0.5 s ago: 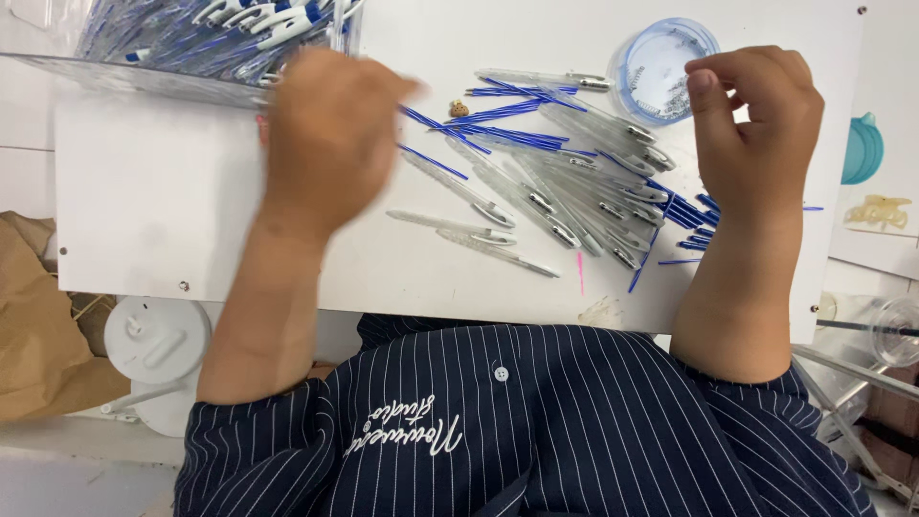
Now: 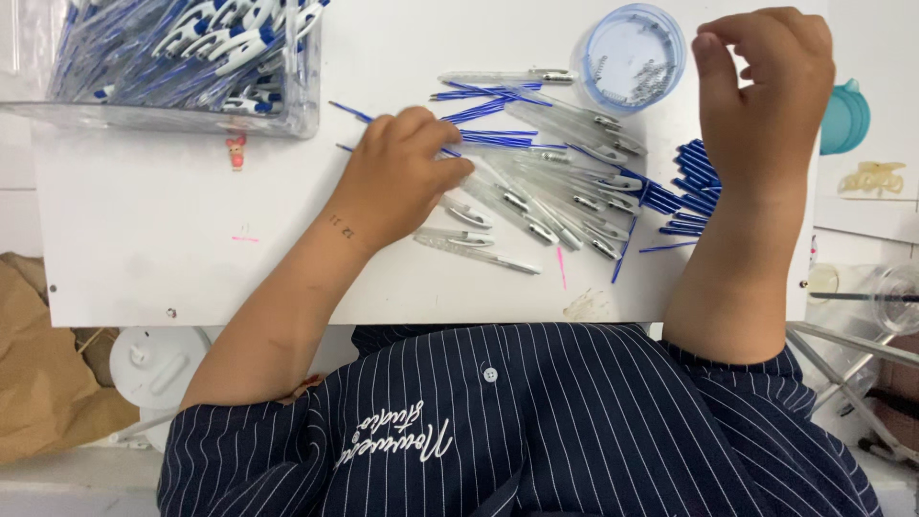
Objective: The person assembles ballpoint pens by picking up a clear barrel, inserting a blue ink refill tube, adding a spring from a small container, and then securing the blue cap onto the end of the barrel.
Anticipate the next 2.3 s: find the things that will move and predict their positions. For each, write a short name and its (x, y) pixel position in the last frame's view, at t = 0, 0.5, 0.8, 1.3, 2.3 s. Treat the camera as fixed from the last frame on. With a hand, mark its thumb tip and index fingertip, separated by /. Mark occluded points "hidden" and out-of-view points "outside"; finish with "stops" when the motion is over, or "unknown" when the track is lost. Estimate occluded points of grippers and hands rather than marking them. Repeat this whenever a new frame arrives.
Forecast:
clear pen barrel with white clip: (484, 175) (484, 175) (497, 198) (487, 199) (462, 86)
left hand: (448, 168)/(463, 167) (447, 173)/(470, 180) (449, 177)/(482, 188) (461, 184)/(466, 185) (426, 99)/(436, 100)
right hand: (711, 41)/(702, 40) (643, 72)/(645, 55) (616, 73)/(607, 61) (643, 74)/(639, 70) (631, 69)/(631, 88)

